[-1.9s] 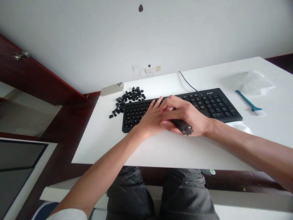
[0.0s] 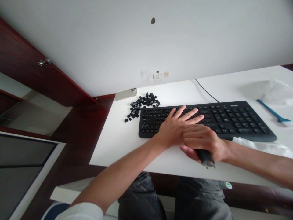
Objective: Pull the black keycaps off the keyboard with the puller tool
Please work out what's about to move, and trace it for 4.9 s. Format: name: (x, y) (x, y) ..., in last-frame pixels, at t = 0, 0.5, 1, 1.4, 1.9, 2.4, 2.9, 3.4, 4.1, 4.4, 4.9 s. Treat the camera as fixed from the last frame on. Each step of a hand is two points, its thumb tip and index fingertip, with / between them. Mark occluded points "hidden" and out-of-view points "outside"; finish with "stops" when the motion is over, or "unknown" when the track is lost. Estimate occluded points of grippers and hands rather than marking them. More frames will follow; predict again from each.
black keycap puller: (204, 156) (209, 167) (221, 112) (215, 105) (210, 102) outside outside outside (242, 135) (236, 138) (231, 132)
black keyboard: (202, 122) (202, 122) (202, 122) (202, 122) (202, 122) (202, 122) (202, 122) (191, 124) (171, 127) (170, 133) (169, 124)
white tissue: (265, 147) (265, 147) (265, 147) (265, 147) (265, 147) (265, 147) outside outside outside stops
black keycap: hidden hidden (187, 116) (182, 108) (151, 95) hidden hidden hidden hidden hidden hidden
left hand: (197, 132)/(202, 117) (196, 127)/(202, 118) (195, 116)/(189, 117) (187, 110)/(187, 108) (147, 98)/(153, 95) (154, 99)/(157, 95) (174, 109)/(177, 108) (188, 148)/(195, 111) (168, 151)/(172, 115) (169, 158)/(171, 119) (163, 145)/(168, 113)
right hand: (180, 145)/(195, 155) (183, 154)/(201, 165) (206, 106)/(200, 114) (203, 97)/(197, 105) (198, 98)/(194, 101) (279, 112)/(260, 110) outside (292, 124)/outside (224, 137)/(231, 129) (219, 140)/(229, 133) (216, 132)/(228, 129)

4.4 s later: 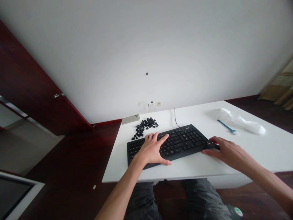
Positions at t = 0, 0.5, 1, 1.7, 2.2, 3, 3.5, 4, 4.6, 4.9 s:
black keycap puller: (212, 146) (209, 142) (212, 130) (188, 108) (188, 113) (187, 114) (184, 118) (177, 122) (175, 123) (174, 124)
black keyboard: (168, 146) (167, 139) (167, 134) (167, 132) (164, 134) stops
left hand: (171, 166)/(167, 134) (165, 157)/(165, 131) (167, 150)/(165, 127) (168, 135)/(164, 120) (167, 132)/(166, 121) (174, 150)/(173, 124) (163, 128)/(164, 127) (164, 131)/(166, 130) stops
right hand: (203, 148)/(208, 143) (199, 143)/(207, 141) (203, 133)/(208, 133) (182, 107)/(181, 105) (179, 110)/(179, 110) (180, 112)/(181, 113) (173, 115)/(176, 120) (169, 121)/(170, 123) (166, 123)/(167, 125) (166, 124)/(167, 127)

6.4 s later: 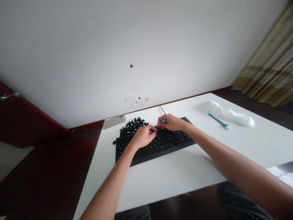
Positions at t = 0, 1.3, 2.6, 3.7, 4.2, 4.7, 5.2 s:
black keycap puller: (163, 121) (168, 142) (181, 131) (172, 133) (166, 113) (166, 121) (167, 120)
left hand: (155, 133)/(157, 133) (159, 136)/(164, 126) (150, 125)/(151, 121) (151, 133)/(156, 132) (150, 134)/(155, 136) stops
right hand: (161, 125)/(160, 128) (160, 138)/(159, 136) (171, 123)/(168, 122) (160, 132)/(158, 132) (156, 121)/(157, 122) (157, 127)/(156, 129) (157, 126)/(156, 128)

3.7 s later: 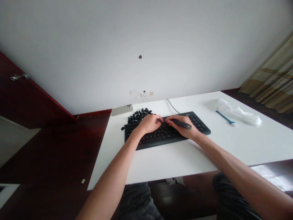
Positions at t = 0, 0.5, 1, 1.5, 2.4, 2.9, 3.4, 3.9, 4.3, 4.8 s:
black keycap puller: (180, 123) (175, 105) (175, 112) (175, 112) (174, 117) (173, 129) (181, 119) (177, 115) (174, 116) (174, 116)
left hand: (158, 122)/(163, 123) (158, 123)/(162, 126) (159, 125)/(163, 128) (160, 124)/(162, 126) (159, 125)/(162, 127) (160, 126)/(162, 126) (170, 126)/(170, 123) (162, 126)/(162, 127) stops
right hand: (168, 122)/(166, 122) (165, 111)/(165, 113) (165, 117)/(164, 120) (166, 116)/(164, 118) (168, 120)/(167, 123) (171, 125)/(169, 128) (169, 116)/(169, 120) (166, 116)/(169, 120) (165, 117)/(168, 121) (166, 117)/(165, 118)

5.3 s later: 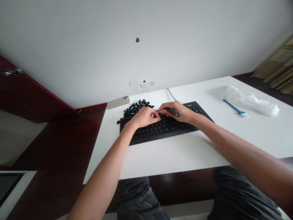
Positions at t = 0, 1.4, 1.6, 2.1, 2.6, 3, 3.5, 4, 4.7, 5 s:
black keycap puller: (171, 112) (170, 123) (170, 125) (170, 130) (178, 113) (183, 97) (180, 99) (178, 103) (180, 104) (178, 107)
black keycap: hidden hidden hidden hidden (165, 113) (143, 103) (143, 105) hidden hidden hidden
left hand: (159, 119)/(159, 121) (164, 121)/(174, 115) (165, 122)/(174, 115) (167, 125)/(175, 116) (165, 114)/(171, 113) (142, 103)/(144, 102) (146, 104)/(148, 102) (162, 116)/(158, 118) (163, 122)/(163, 123) (163, 122)/(163, 124)
right hand: (163, 112)/(161, 115) (155, 125)/(168, 128) (156, 122)/(170, 128) (156, 127)/(166, 135) (167, 107)/(170, 114) (175, 89)/(168, 101) (166, 102)/(167, 101) (165, 108)/(167, 111) (168, 113)/(166, 114) (168, 116)/(168, 118)

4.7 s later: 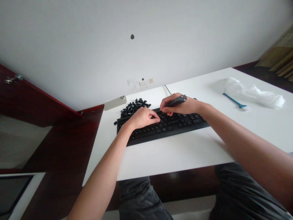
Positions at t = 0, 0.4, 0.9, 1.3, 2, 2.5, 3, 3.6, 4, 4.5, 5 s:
black keycap puller: (175, 101) (174, 104) (171, 104) (171, 106) (171, 114) (170, 122) (180, 117) (176, 109) (172, 117) (172, 125) (173, 135)
left hand: (160, 120)/(160, 122) (160, 121)/(160, 123) (158, 121)/(161, 122) (159, 120)/(161, 121) (158, 119)/(158, 121) (164, 122)/(159, 121) (170, 124)/(170, 111) (166, 133)/(160, 122) (165, 131)/(160, 123) stops
right hand: (163, 112)/(162, 113) (164, 114)/(164, 117) (164, 113)/(164, 116) (163, 113)/(167, 115) (167, 117)/(164, 121) (164, 122)/(169, 124) (164, 117)/(167, 119) (162, 106)/(167, 111) (162, 112)/(166, 116) (159, 120)/(168, 124) (159, 131)/(166, 132)

